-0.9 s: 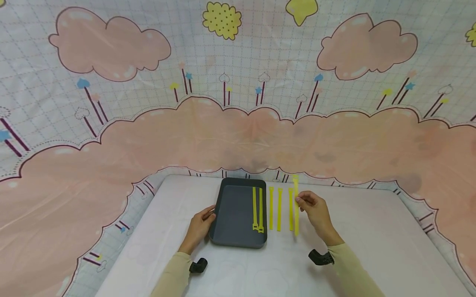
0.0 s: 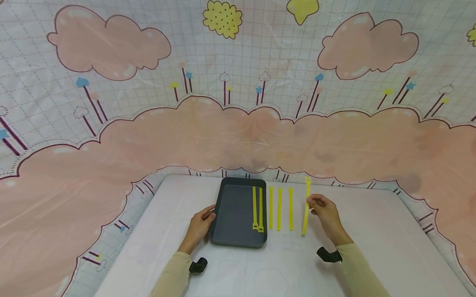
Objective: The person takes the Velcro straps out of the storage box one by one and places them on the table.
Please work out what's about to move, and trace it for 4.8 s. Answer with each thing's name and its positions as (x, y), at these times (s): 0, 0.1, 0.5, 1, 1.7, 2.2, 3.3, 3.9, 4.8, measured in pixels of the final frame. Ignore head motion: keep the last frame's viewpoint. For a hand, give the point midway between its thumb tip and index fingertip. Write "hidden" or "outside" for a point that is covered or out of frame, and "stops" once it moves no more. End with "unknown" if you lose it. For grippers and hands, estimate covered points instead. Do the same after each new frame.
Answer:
right hand: (302, 199) (302, 198) (301, 199) (301, 199) (298, 203) (298, 202) (294, 195) (288, 198) (275, 204)

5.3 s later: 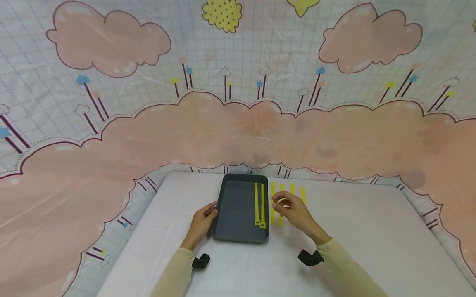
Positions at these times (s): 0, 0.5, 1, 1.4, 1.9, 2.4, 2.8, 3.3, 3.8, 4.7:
right hand: (267, 203) (259, 205) (252, 205) (248, 205) (247, 209) (248, 206) (246, 207) (247, 207) (245, 208) (242, 209)

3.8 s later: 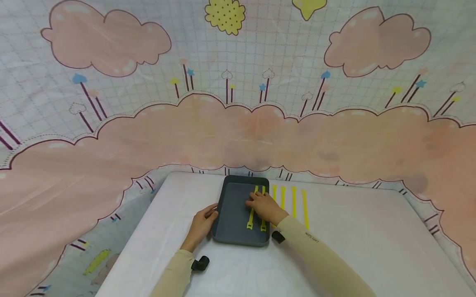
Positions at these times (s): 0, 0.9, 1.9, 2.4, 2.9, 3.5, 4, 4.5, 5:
yellow Velcro strap: (253, 208) (250, 210) (252, 206) (254, 204) (262, 205) (274, 209) (285, 211) (294, 213) (303, 213)
right hand: (245, 208) (243, 209) (245, 206) (248, 205) (256, 205) (269, 210) (278, 208) (288, 209) (298, 208)

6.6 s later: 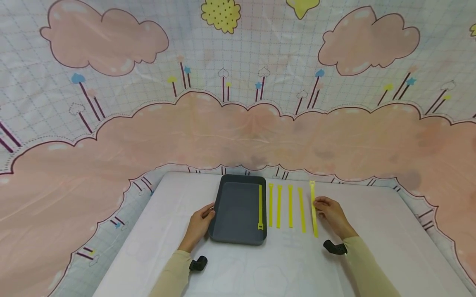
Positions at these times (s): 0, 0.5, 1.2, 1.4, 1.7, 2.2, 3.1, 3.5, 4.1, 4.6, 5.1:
right hand: (308, 201) (307, 201) (307, 203) (307, 203) (308, 200) (305, 198) (291, 195) (284, 198) (271, 203) (261, 205) (255, 207)

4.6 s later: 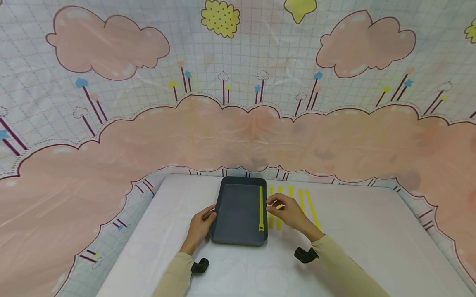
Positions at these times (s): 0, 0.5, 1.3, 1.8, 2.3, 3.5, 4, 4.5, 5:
right hand: (262, 206) (255, 208) (248, 214) (250, 214) (252, 213) (245, 209) (246, 209) (246, 213) (242, 211)

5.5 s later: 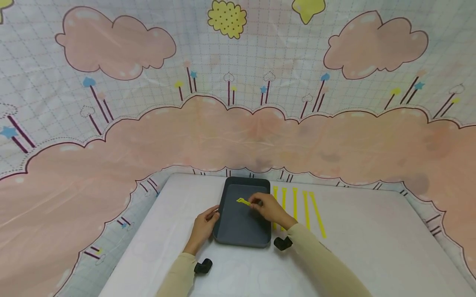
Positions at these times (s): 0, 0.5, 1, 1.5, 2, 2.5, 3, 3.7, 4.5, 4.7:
yellow Velcro strap: (255, 207) (253, 201) (258, 203) (263, 205) (276, 205) (289, 207) (304, 210) (320, 213) (331, 214) (332, 213)
right hand: (244, 205) (247, 199) (251, 196) (258, 197) (270, 198) (283, 199) (299, 201) (315, 204) (325, 205) (325, 204)

